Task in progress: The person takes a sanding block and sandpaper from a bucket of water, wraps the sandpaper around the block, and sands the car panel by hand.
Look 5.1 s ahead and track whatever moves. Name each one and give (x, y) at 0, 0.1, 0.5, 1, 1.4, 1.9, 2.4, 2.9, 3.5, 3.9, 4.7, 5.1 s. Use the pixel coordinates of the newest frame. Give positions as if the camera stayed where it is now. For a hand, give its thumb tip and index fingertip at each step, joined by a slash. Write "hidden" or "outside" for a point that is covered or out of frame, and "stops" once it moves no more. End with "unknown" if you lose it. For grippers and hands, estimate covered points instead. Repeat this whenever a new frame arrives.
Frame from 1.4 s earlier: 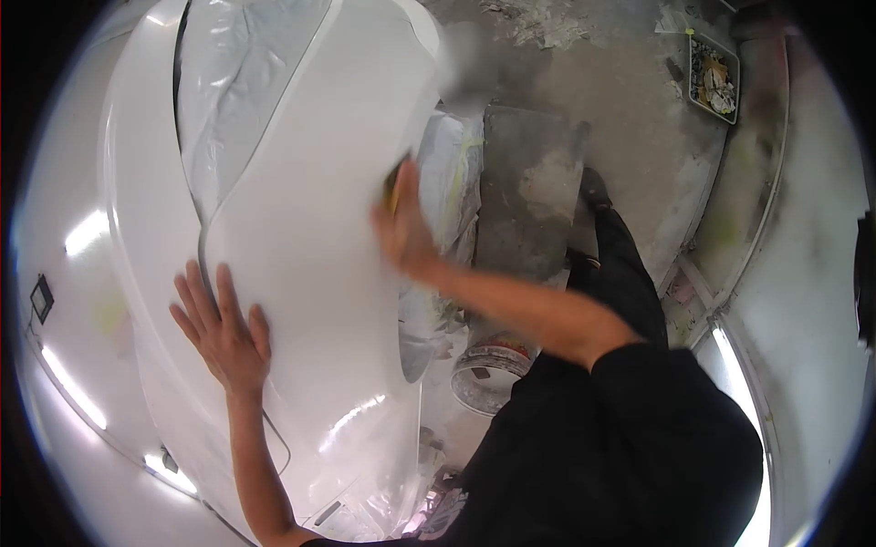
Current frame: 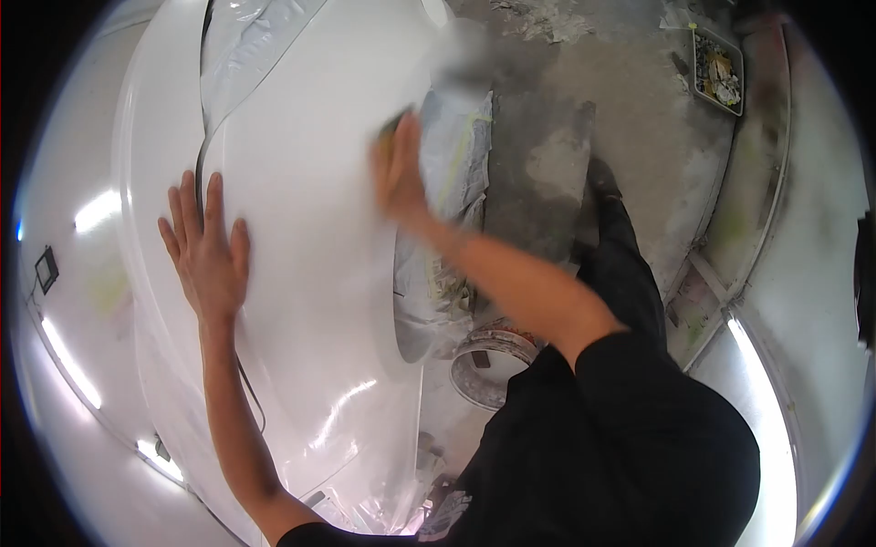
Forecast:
sanding block wrapped in dark sandpaper: (394, 134) (420, 77) (430, 56) (441, 46) (404, 28) (365, 70) (325, 109) (282, 153) (306, 173) (327, 175) (367, 72) (341, 46)
right hand: (373, 151)/(396, 115) (390, 103)/(415, 83) (410, 64)/(423, 63) (425, 50)/(434, 51) (377, 45)/(396, 30) (336, 113)/(354, 71) (305, 157)/(309, 112) (272, 184)/(272, 132) (297, 193)/(282, 140) (316, 199)/(306, 144) (351, 98)/(360, 65) (325, 76)/(338, 36)

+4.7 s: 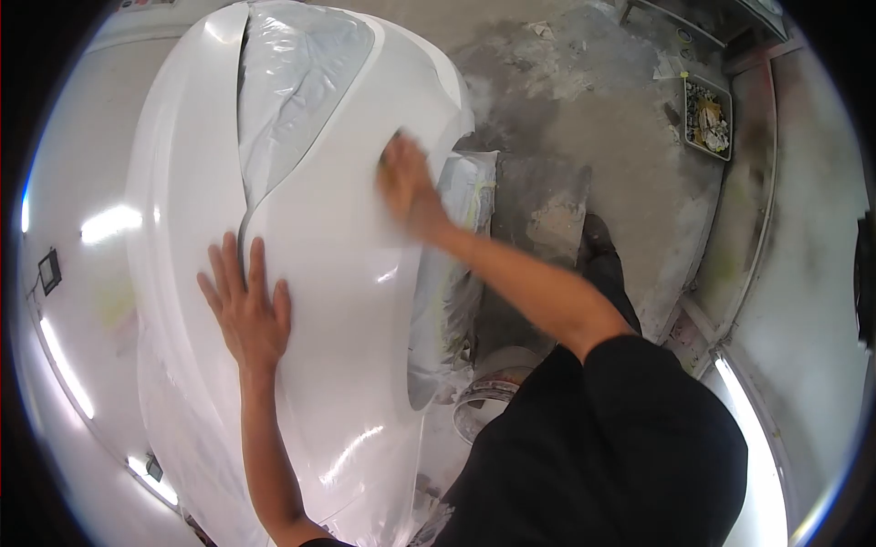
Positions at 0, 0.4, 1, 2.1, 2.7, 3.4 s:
sanding block wrapped in dark sandpaper: (394, 155) (372, 129) (380, 97) (392, 72) (395, 71) (430, 72)
right hand: (380, 179)/(388, 146) (358, 158)/(369, 117) (371, 119)/(377, 86) (386, 80)/(394, 61) (396, 77)/(401, 59) (422, 72)/(423, 77)

